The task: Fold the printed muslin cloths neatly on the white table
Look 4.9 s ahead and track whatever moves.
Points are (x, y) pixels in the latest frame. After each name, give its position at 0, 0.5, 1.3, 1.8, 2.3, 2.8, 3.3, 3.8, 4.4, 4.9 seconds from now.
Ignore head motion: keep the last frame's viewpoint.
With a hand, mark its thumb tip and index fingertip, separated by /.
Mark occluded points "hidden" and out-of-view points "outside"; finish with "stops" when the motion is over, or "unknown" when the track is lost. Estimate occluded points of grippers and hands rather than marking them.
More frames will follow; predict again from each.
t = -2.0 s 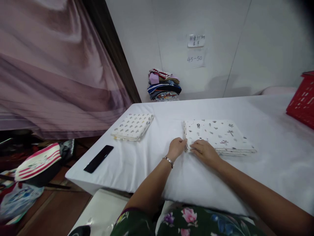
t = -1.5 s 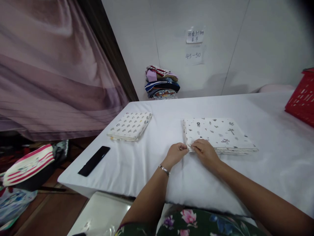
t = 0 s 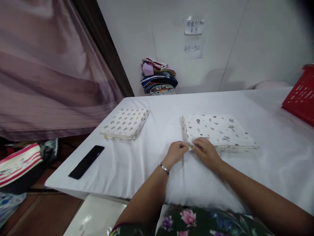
left hand: (187, 148)/(187, 149) (188, 147)/(189, 148) (188, 146)/(187, 144) (190, 149)/(187, 149) (190, 148)/(188, 151) (188, 149)/(187, 152) (189, 149)/(193, 141) (188, 148)/(190, 143) (186, 141)/(185, 139) (185, 142)/(183, 132)
right hand: (193, 146)/(191, 145) (193, 146)/(192, 145) (193, 148)/(191, 145) (195, 145)/(194, 143) (194, 146)/(192, 144) (194, 147)/(191, 146) (193, 147)/(190, 145) (247, 149)/(240, 143) (241, 138)/(244, 140) (244, 139)/(242, 136)

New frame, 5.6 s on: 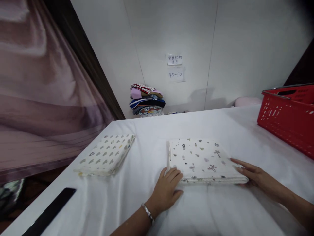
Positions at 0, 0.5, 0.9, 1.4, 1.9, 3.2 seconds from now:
white muslin cloth with small plant and animal print: (203, 161) (202, 159) (202, 160) (209, 158) (206, 175) (206, 177)
left hand: (181, 193)/(184, 176) (182, 185)/(185, 169) (175, 182)/(183, 168) (170, 164)/(173, 154) (175, 145)/(171, 142) (180, 149)/(180, 149)
right hand: (237, 168)/(230, 158) (237, 154)/(229, 149) (239, 169)/(230, 150) (246, 165)/(240, 156) (226, 148)/(226, 155) (213, 148)/(213, 149)

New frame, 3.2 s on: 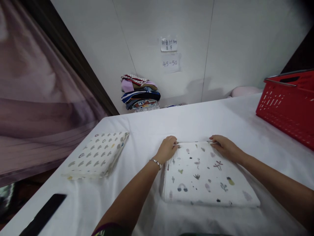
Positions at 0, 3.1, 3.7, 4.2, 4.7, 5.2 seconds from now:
white muslin cloth with small plant and animal print: (205, 174) (201, 175) (202, 169) (195, 170) stops
left hand: (177, 145)/(177, 146) (171, 169)/(166, 165) (179, 164)/(173, 159) (172, 166)/(165, 156) stops
right hand: (212, 144)/(212, 144) (213, 155)/(212, 153) (218, 151)/(214, 157) (213, 157)/(210, 162) (211, 153)/(205, 164) (208, 154)/(204, 163)

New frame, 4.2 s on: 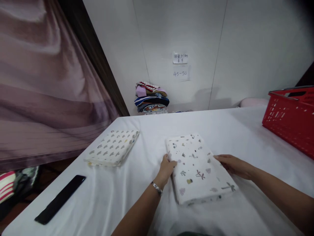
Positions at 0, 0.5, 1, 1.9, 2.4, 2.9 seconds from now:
white muslin cloth with small plant and animal print: (197, 168) (198, 168) (198, 169) (199, 169) (204, 173) (204, 170)
left hand: (176, 163)/(171, 154) (176, 163)/(171, 154) (175, 163)/(171, 154) (180, 156)/(172, 151) (198, 163)/(185, 149) (202, 162)/(187, 151)
right hand: (214, 157)/(212, 163) (213, 154)/(207, 164) (210, 154)/(205, 163) (208, 155)/(209, 154) (207, 162)/(206, 161) (200, 174)/(202, 164)

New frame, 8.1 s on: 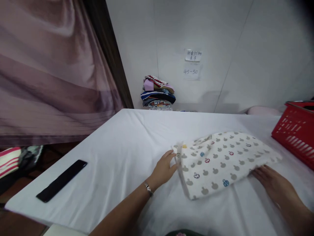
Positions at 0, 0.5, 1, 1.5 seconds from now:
left hand: (177, 164)/(177, 155) (182, 146)/(180, 146) (234, 222)/(227, 212) (225, 175)/(223, 173)
right hand: (261, 167)/(258, 164) (251, 174)/(250, 168) (235, 168)/(238, 175) (232, 176)/(235, 182)

